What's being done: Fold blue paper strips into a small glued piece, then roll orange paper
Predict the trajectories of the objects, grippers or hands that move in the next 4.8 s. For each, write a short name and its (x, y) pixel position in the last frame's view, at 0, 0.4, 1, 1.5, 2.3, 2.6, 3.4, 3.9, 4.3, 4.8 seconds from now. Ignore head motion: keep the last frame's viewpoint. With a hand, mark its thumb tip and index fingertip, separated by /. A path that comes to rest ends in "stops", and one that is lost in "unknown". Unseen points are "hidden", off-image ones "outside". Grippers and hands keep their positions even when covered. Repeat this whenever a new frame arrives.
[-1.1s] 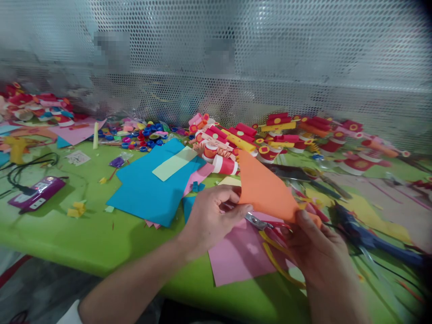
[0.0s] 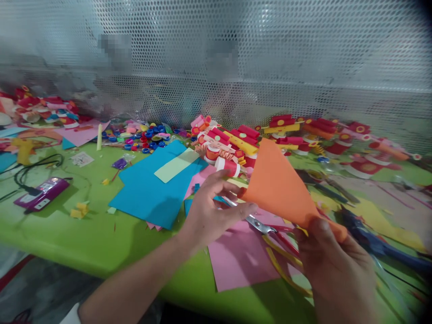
orange paper sheet: (278, 187) (275, 187) (275, 188) (279, 189) (258, 192) (259, 192) (262, 188) stops
left hand: (258, 208)/(244, 198) (259, 210)/(245, 200) (257, 202)/(257, 203) (260, 207)/(254, 220) (241, 190)/(230, 192) (243, 190)/(236, 195) (241, 189)/(240, 197) (251, 202)/(246, 197) (251, 204)/(245, 202) (249, 199)/(247, 203)
right hand: (309, 218)/(312, 219) (313, 223)/(315, 220) (305, 223)/(311, 220) (301, 219)/(306, 218) (304, 227)/(298, 215) (300, 223)/(293, 214) (305, 222)/(296, 215) (300, 222)/(296, 215) stops

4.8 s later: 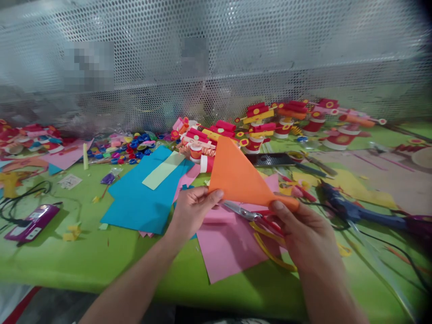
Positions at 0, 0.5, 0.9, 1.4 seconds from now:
left hand: (223, 191)/(225, 195) (223, 191)/(227, 195) (225, 192)/(228, 196) (230, 199)/(230, 191)

